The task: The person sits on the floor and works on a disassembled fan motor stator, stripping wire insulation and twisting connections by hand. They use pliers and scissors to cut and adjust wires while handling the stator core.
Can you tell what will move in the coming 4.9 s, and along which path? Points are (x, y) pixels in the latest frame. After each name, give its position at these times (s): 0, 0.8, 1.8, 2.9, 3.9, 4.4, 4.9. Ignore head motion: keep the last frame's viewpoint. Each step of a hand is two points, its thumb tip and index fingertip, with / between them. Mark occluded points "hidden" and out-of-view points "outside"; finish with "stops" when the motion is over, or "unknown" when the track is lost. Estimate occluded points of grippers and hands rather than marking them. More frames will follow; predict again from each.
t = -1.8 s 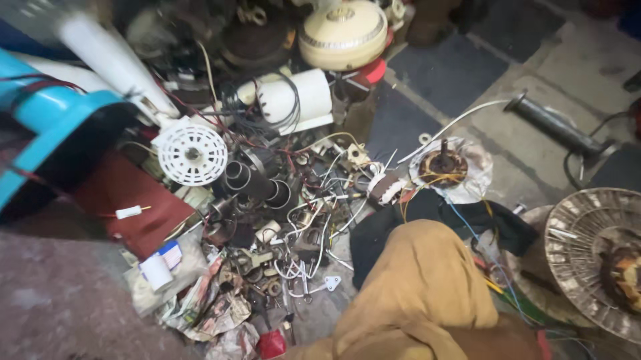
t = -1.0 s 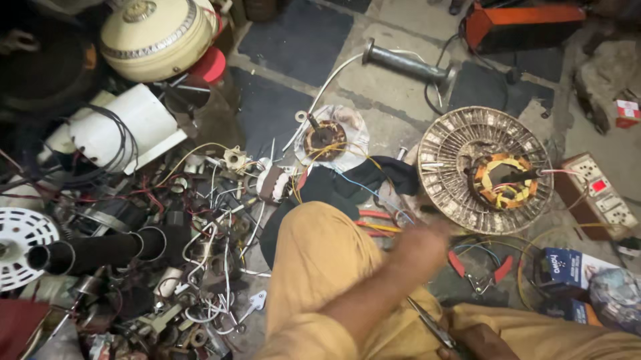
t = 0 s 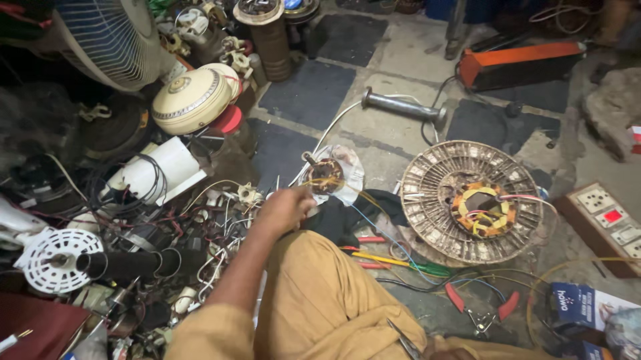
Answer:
red-handled scissors: hidden (472, 324) (504, 290) (494, 292) (467, 297) stops
long thin yellow wire sleeve: (335, 182) (316, 177) stops
left hand: (311, 204)/(307, 202) (460, 272)/(463, 273) (507, 244)/(514, 235) (503, 239)/(507, 231) (490, 235)/(494, 229) (489, 226)/(501, 221) (500, 218)/(507, 213)
right hand: (423, 335)/(428, 324) (472, 354)/(491, 331) (481, 302)/(477, 304) (483, 310)/(471, 309) (502, 249)/(504, 247) (505, 240)/(505, 240) (499, 237)/(496, 230)

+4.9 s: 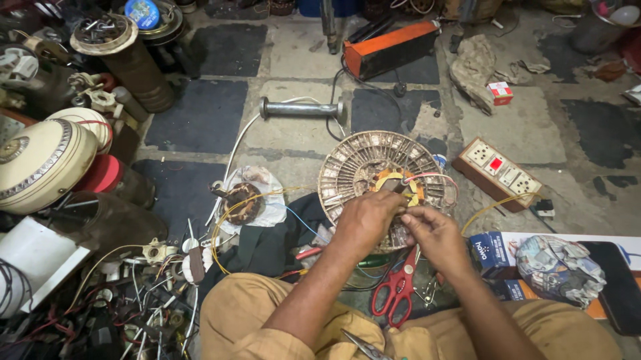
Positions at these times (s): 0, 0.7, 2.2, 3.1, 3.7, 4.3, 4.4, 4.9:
left hand: (398, 208)/(402, 202) (397, 207)/(402, 201) (397, 222)/(397, 211) (399, 227)/(394, 220) (401, 232)/(397, 221) (391, 206)/(385, 184) (392, 206)/(388, 186) (391, 202)/(383, 188)
right hand: (406, 220)/(402, 215) (404, 226)/(405, 212) (404, 207)/(404, 213) (405, 199)/(407, 212) (394, 207)/(404, 212) (404, 203)/(408, 210) stops

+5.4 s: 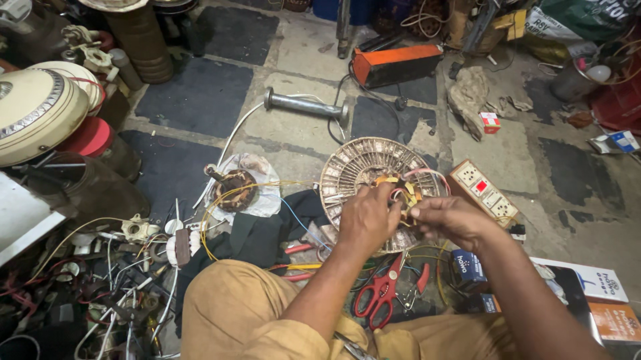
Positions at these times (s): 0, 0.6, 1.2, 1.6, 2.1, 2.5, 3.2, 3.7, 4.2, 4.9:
left hand: (398, 205)/(389, 187) (405, 218)/(413, 205) (409, 217)/(413, 204) (410, 215)/(414, 203) (401, 219)/(400, 210) (398, 233)/(399, 222) (397, 226)/(397, 217) (404, 212)/(403, 204) (401, 221)/(408, 211) (397, 216)/(405, 207)
right hand: (414, 212)/(414, 215) (418, 213)/(416, 214) (416, 223)/(416, 218) (415, 222)/(415, 216) (415, 221)/(413, 217) (413, 219)/(412, 216) (415, 221)/(412, 220) (411, 222)/(409, 216) (408, 226)/(405, 220) (404, 224)/(402, 220)

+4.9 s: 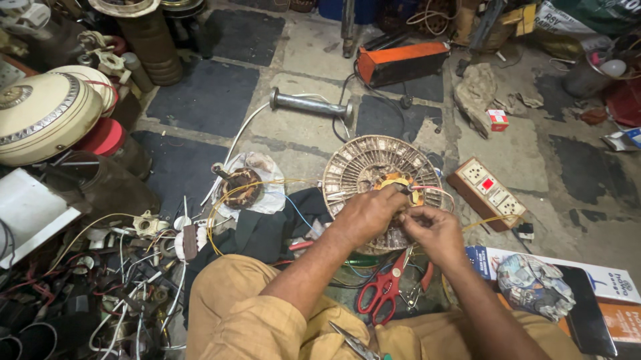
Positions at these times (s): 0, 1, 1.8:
fan stator with yellow-taped windings: (398, 194) (393, 195) (365, 193)
left hand: (396, 211)/(404, 203) (391, 218)/(389, 213) (333, 249)/(330, 233)
right hand: (404, 220)/(403, 216) (402, 215)/(399, 215) (588, 288)/(595, 273)

